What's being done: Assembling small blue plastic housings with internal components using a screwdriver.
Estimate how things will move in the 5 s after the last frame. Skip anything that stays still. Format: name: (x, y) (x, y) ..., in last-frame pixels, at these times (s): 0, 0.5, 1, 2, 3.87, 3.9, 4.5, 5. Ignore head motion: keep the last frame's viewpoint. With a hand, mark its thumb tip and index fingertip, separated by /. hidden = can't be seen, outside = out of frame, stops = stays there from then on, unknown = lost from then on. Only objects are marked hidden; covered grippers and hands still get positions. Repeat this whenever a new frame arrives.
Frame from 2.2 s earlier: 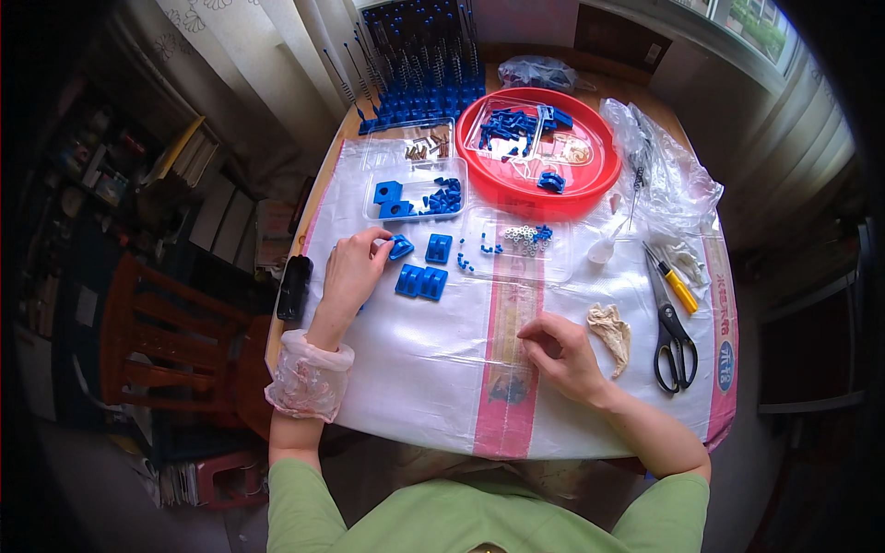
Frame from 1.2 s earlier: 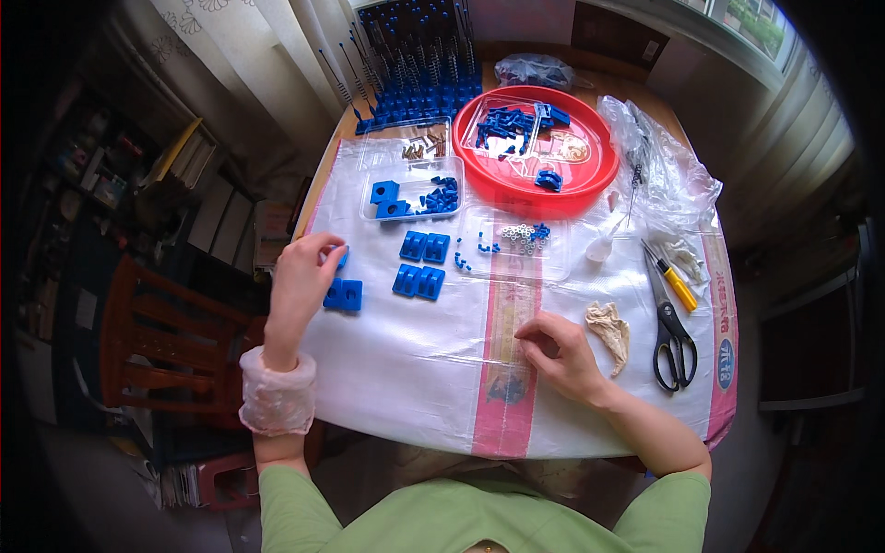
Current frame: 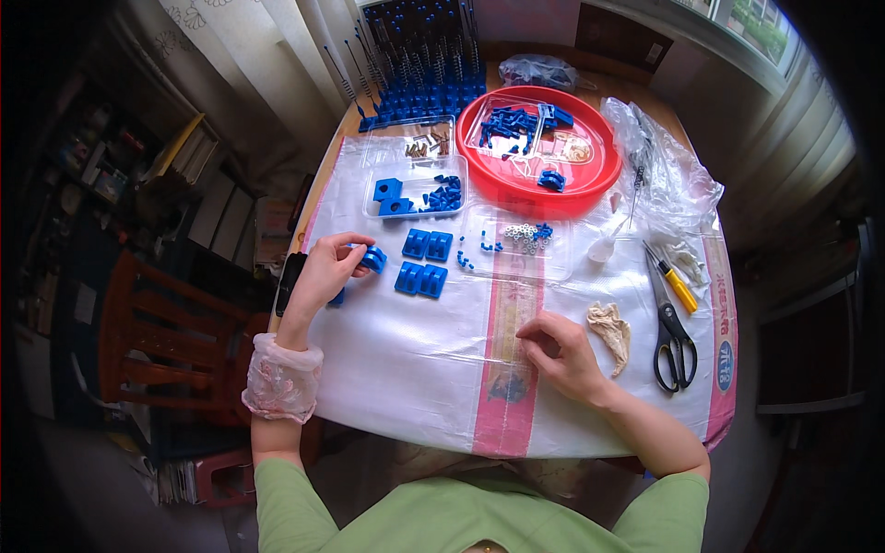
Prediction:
blue plastic housing: (372, 259) (384, 272) (393, 273) stops
blue plastic housing: (336, 297) hidden hidden (357, 265) (398, 238) stops
blue plastic housing: (341, 253) (341, 253) (341, 253) hidden (363, 240) (365, 240) (360, 241) (363, 261)
left hand: (366, 248)/(374, 242) (373, 274)/(365, 269) (348, 262)/(339, 261) (350, 256)/(356, 250) (354, 244)/(361, 235) (357, 245)/(366, 236) (352, 238)/(360, 233) (352, 256)/(353, 265)

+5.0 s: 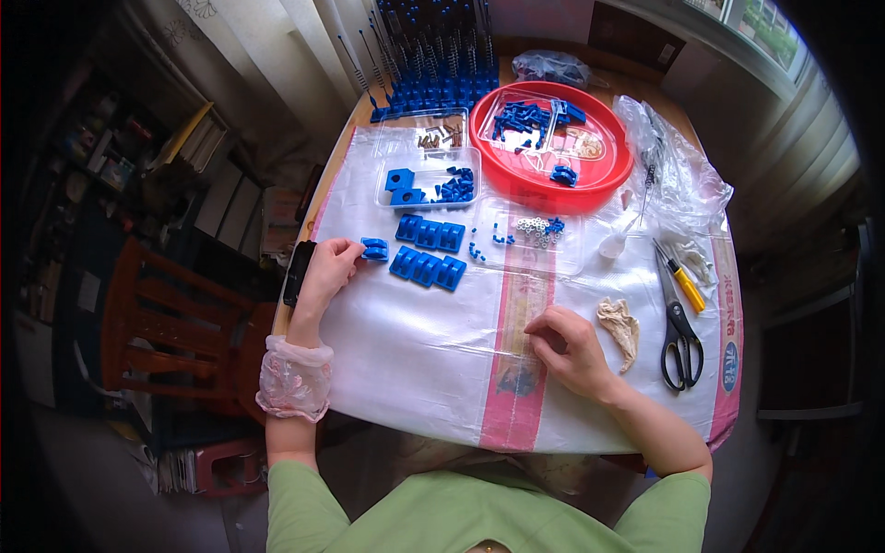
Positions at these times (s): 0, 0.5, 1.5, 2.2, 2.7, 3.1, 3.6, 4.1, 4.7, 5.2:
blue plastic housing: (373, 250) (388, 251) (397, 248) (396, 253) (399, 255) (399, 257) (397, 258) (395, 258) (393, 255) (380, 258)
left hand: (361, 245)/(362, 254) (373, 259)/(383, 232) (390, 247)/(392, 232) (411, 275)/(401, 238) (407, 271)/(407, 241) (404, 271)/(409, 245) (405, 276)/(409, 244) (422, 286)/(383, 229) (435, 288)/(406, 239) (422, 286)/(389, 244)
right hand: (535, 340)/(534, 331) (541, 340)/(538, 332) (544, 332)/(543, 326) (544, 332)/(542, 327) (543, 332)/(541, 326) (540, 336)/(537, 329) (547, 327)/(543, 319) (544, 339)/(536, 318) (466, 319)/(465, 275) (456, 319)/(454, 277)

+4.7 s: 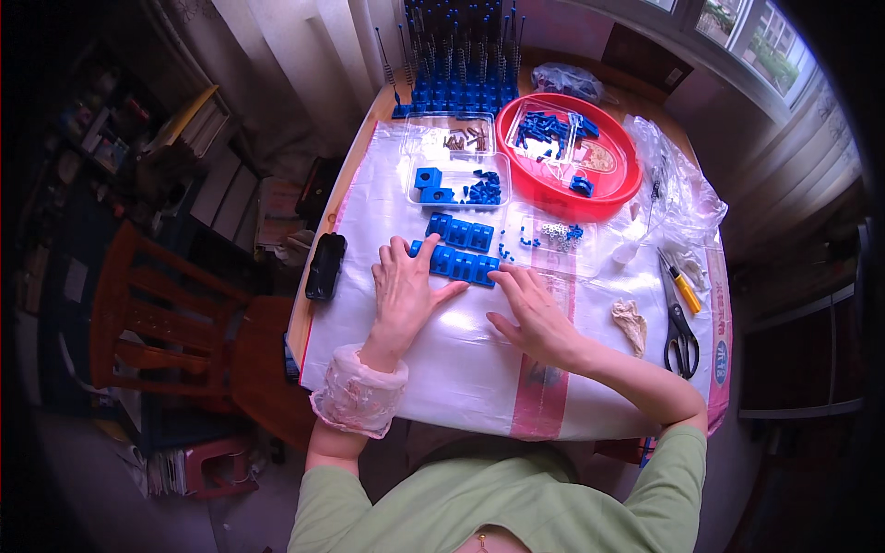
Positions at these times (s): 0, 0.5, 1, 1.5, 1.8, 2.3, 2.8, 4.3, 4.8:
small white plastic bottle: (625, 253) (625, 253) (625, 253) (625, 253) (625, 253) (631, 239) (636, 220) stops
left hand: (459, 286)/(433, 237) (446, 284)/(415, 241) (462, 261)/(434, 217) (448, 257)/(446, 229) (452, 260)/(453, 239) (444, 256)/(445, 240) (438, 252)/(440, 238) stops
right hand: (492, 316)/(494, 275) (483, 316)/(483, 276) (561, 326)/(561, 311) (589, 298)/(588, 291) (642, 278)/(652, 257) (626, 245)/(639, 243) (630, 226)/(644, 222) (456, 138)/(455, 128) (448, 137)/(450, 130)

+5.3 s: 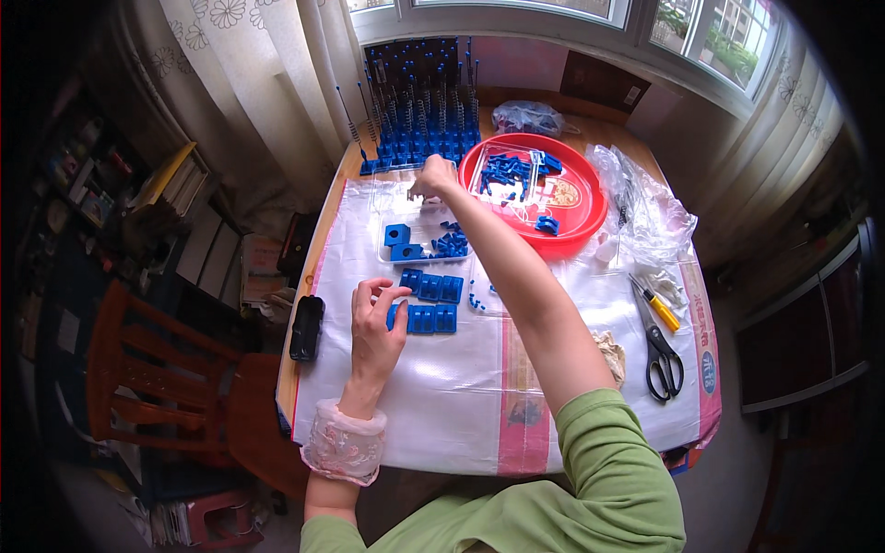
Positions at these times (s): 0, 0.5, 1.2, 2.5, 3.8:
bunch of brass pins: (416, 198) (487, 259) (524, 353) (526, 351) (515, 349)
left hand: (403, 304)/(407, 292) (409, 302)/(412, 292) (427, 312)/(433, 304) (503, 354)/(496, 346) (514, 360)/(516, 334)
right hand: (414, 191)/(425, 181) (491, 272)/(489, 262) (530, 360)/(523, 344) (537, 354)/(534, 342) (527, 355)/(526, 340)

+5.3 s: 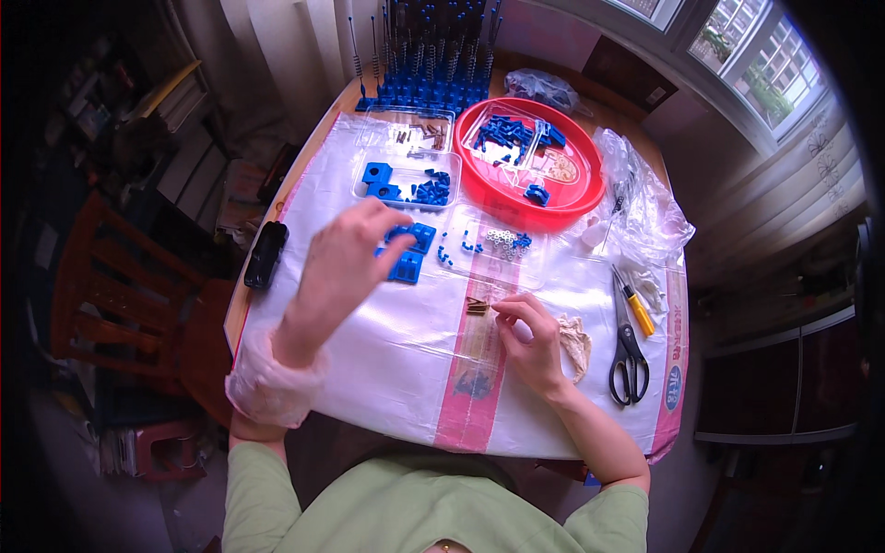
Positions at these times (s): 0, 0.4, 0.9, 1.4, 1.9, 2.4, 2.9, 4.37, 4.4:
left hand: (404, 238)/(403, 223) (373, 124)/(376, 122) (392, 130)/(396, 128) (387, 124)/(388, 119) (458, 329)/(462, 321) (469, 317)/(471, 308) (430, 262)/(434, 257) (393, 264)/(417, 262) (394, 264)/(418, 262)
right hand: (501, 324)/(496, 307) (496, 324)/(492, 309) (494, 326)/(492, 314) (492, 325)/(489, 313) (496, 325)/(492, 310) (498, 320)/(492, 306) (532, 307)/(529, 292) (520, 146)/(510, 140) (521, 146)/(509, 140)

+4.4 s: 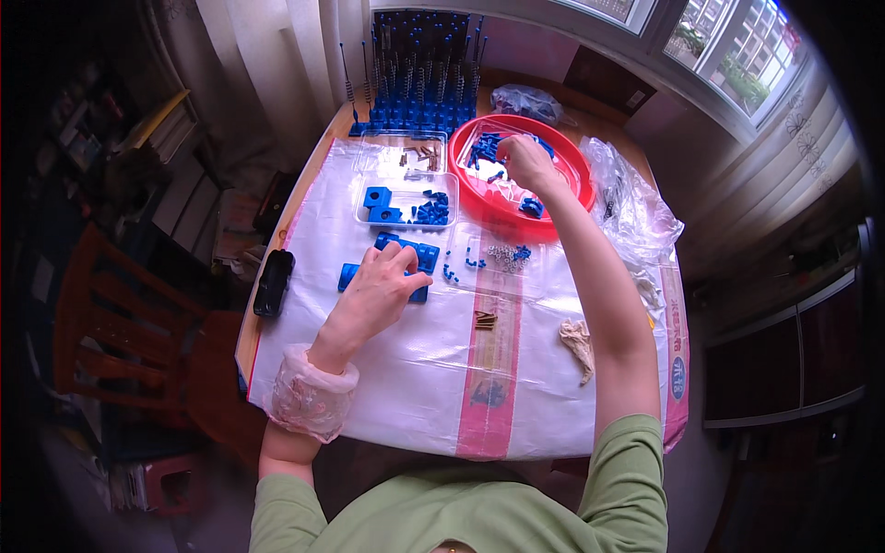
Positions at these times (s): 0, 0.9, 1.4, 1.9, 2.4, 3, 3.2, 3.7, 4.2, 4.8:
blue plastic housing: (419, 290) (458, 350) (456, 368) (457, 359) (457, 359) (453, 349) (455, 350) (460, 353) stops
handful of small blue plastic levers: hidden hidden hidden hidden (487, 138) (510, 259) (515, 319) (506, 312) stops
small blue plastic lever: hidden hidden hidden hidden hidden hidden hidden (521, 320) (526, 320) (501, 337)
left hand: (403, 285)/(426, 281) (447, 359)/(452, 340) (440, 366)/(475, 363) (432, 334)/(455, 333) (445, 337)/(459, 328) (446, 365)/(466, 340) (451, 364)/(470, 338) (456, 369)/(477, 343) (456, 374)/(475, 341) (481, 340)/(493, 322)
right hand: (514, 163)/(502, 157) (500, 152)/(499, 146) (487, 165)/(481, 137) (487, 158)/(480, 136) (492, 142)/(492, 133) (507, 265)/(501, 253) (514, 325)/(510, 308) (527, 333)/(521, 307) (535, 327)/(528, 311) (505, 347)/(511, 324)

